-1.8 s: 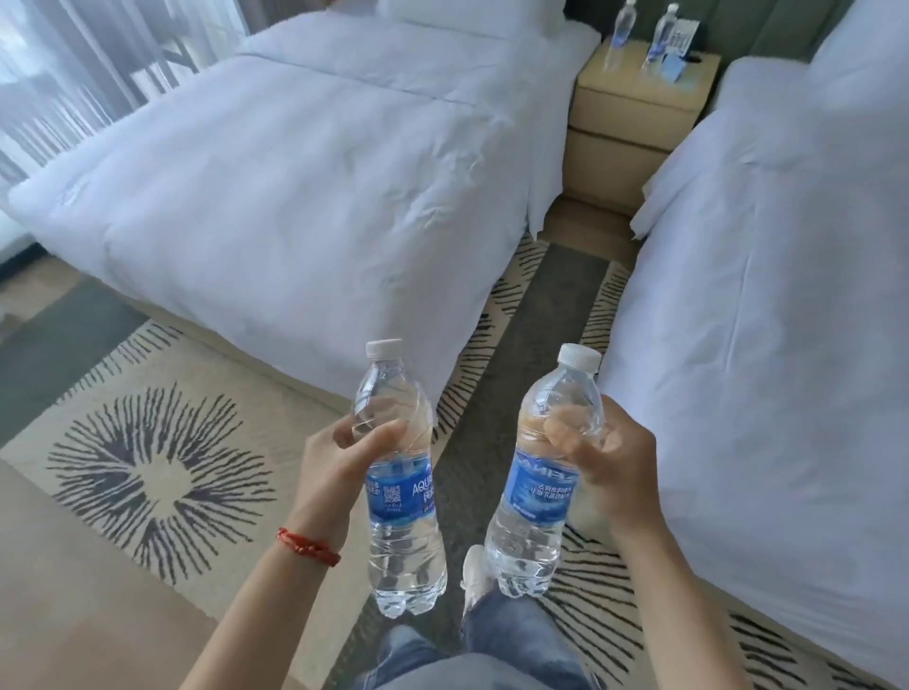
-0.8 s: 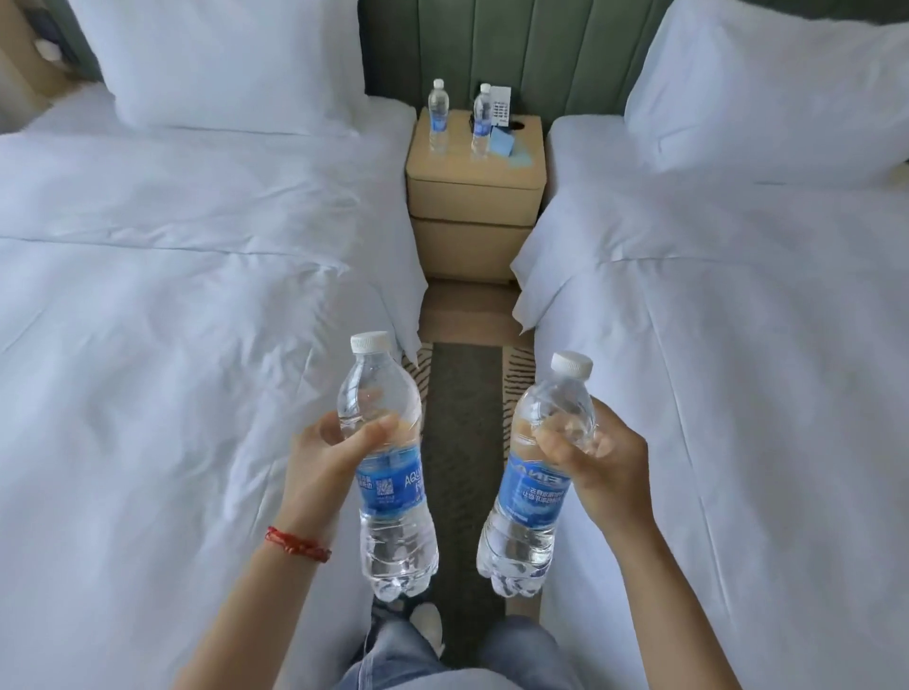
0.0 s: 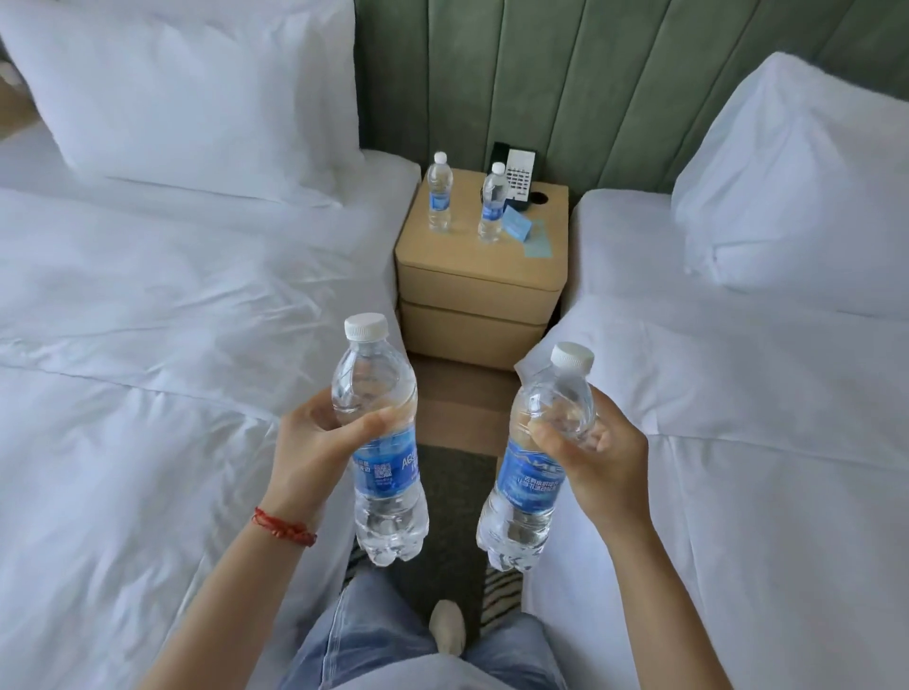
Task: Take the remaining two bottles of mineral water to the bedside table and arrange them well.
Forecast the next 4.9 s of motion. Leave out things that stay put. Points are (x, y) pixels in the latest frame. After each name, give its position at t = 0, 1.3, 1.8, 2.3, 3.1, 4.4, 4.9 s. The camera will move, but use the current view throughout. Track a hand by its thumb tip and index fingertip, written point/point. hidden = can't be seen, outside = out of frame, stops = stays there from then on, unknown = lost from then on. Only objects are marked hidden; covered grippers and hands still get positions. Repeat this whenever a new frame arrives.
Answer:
clear water bottle with blue label: (382, 448) (442, 172) (450, 200) (448, 208) (448, 219) stops
clear water bottle with blue label: (535, 462) (500, 196) (499, 211) (495, 223) (492, 232) stops
left hand: (396, 419)/(395, 386) (461, 149)/(443, 141) (463, 184)/(447, 171) (462, 195)/(448, 187) (461, 213)/(447, 197) (442, 158)/(434, 153) (445, 168)/(438, 160)
right hand: (534, 424)/(544, 396) (486, 173)/(505, 145) (485, 188)/(506, 175) (479, 202)/(501, 189) (476, 213)/(498, 203) (491, 173)/(504, 170) (487, 180)/(497, 176)

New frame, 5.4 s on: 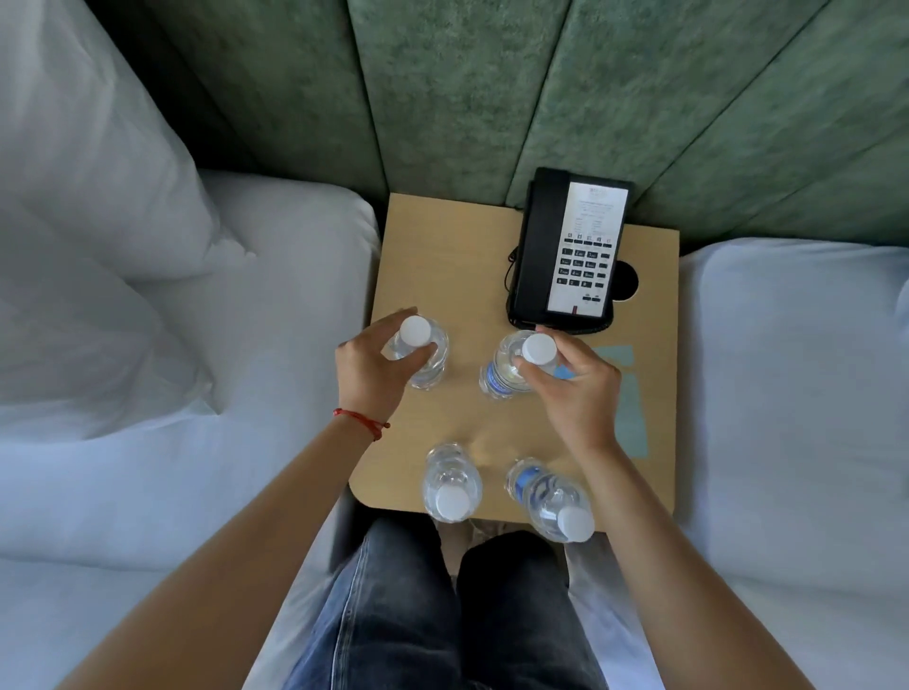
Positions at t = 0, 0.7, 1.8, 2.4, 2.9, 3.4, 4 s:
clear water bottle with blue label: (422, 351) (440, 206) (450, 198) (447, 197) (443, 180) (442, 179) (441, 169)
clear water bottle with blue label: (516, 364) (505, 217) (503, 197) (500, 200) (496, 187) (496, 184) (494, 176)
left hand: (430, 344)/(413, 312) (449, 186)/(437, 158) (463, 190)/(447, 148) (457, 200)/(437, 148) (452, 178)/(435, 131) (449, 187)/(423, 134) (445, 275)/(431, 240)
right hand: (517, 358)/(534, 331) (499, 197)/(517, 175) (491, 190)/(511, 155) (484, 205)/(506, 160) (484, 193)/(503, 144) (486, 187)/(513, 136) (515, 258)/(527, 227)

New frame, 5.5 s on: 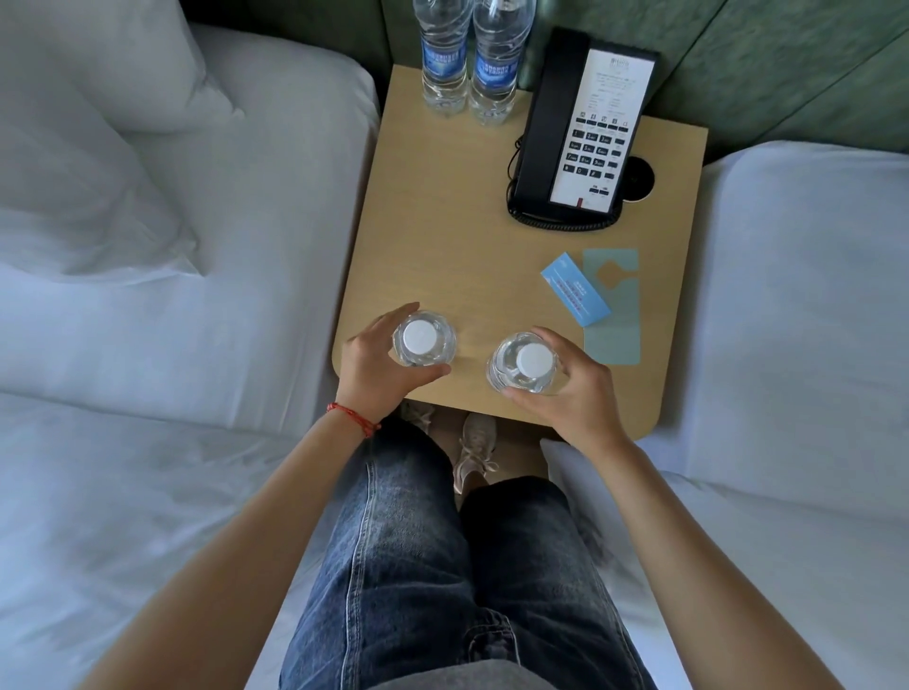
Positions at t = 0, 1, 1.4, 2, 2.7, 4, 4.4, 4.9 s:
clear water bottle with blue label: (425, 340) (418, 132) (434, 115) (432, 114) (433, 104) (433, 76) (431, 67) (427, 68)
clear water bottle with blue label: (521, 364) (497, 141) (498, 122) (499, 124) (498, 119) (494, 88) (492, 79) (488, 77)
left hand: (448, 368)/(415, 306) (432, 124)/(419, 74) (448, 111)/(437, 57) (437, 117)/(422, 60) (446, 102)/(424, 56) (452, 72)/(421, 33) (451, 65)/(420, 24) (448, 66)/(421, 20)
right hand: (502, 390)/(527, 333) (470, 123)/(491, 76) (468, 109)/(484, 57) (469, 111)/(515, 70) (473, 102)/(512, 68) (468, 91)/(510, 48) (465, 81)/(511, 38) (463, 80)/(509, 39)

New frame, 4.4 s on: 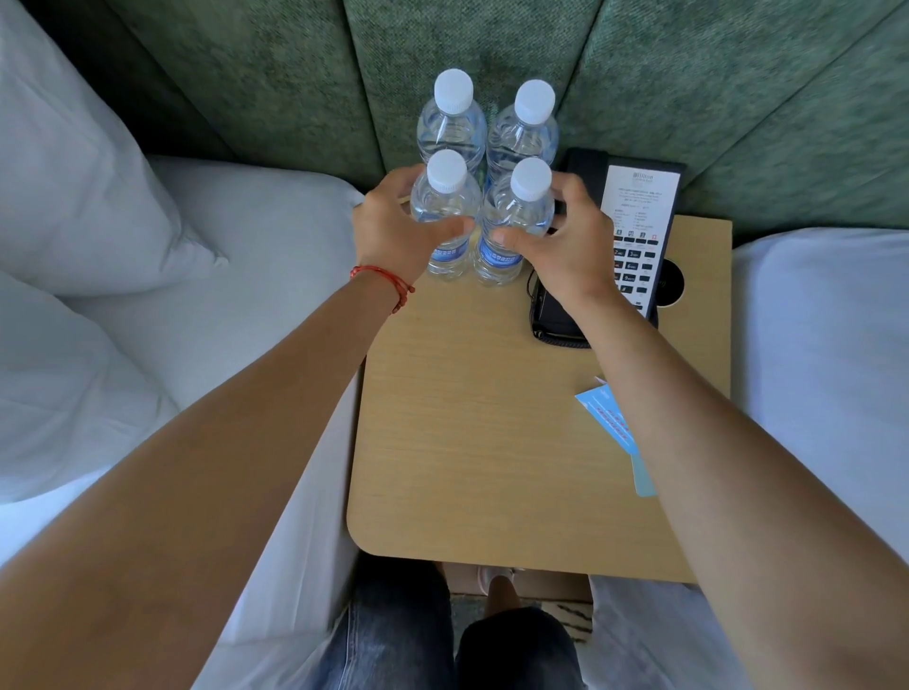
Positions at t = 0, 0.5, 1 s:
left hand: (473, 218)/(430, 171) (469, 221)/(432, 169) (428, 234)/(390, 192)
right hand: (489, 233)/(535, 179) (487, 232)/(532, 179) (508, 243)/(547, 203)

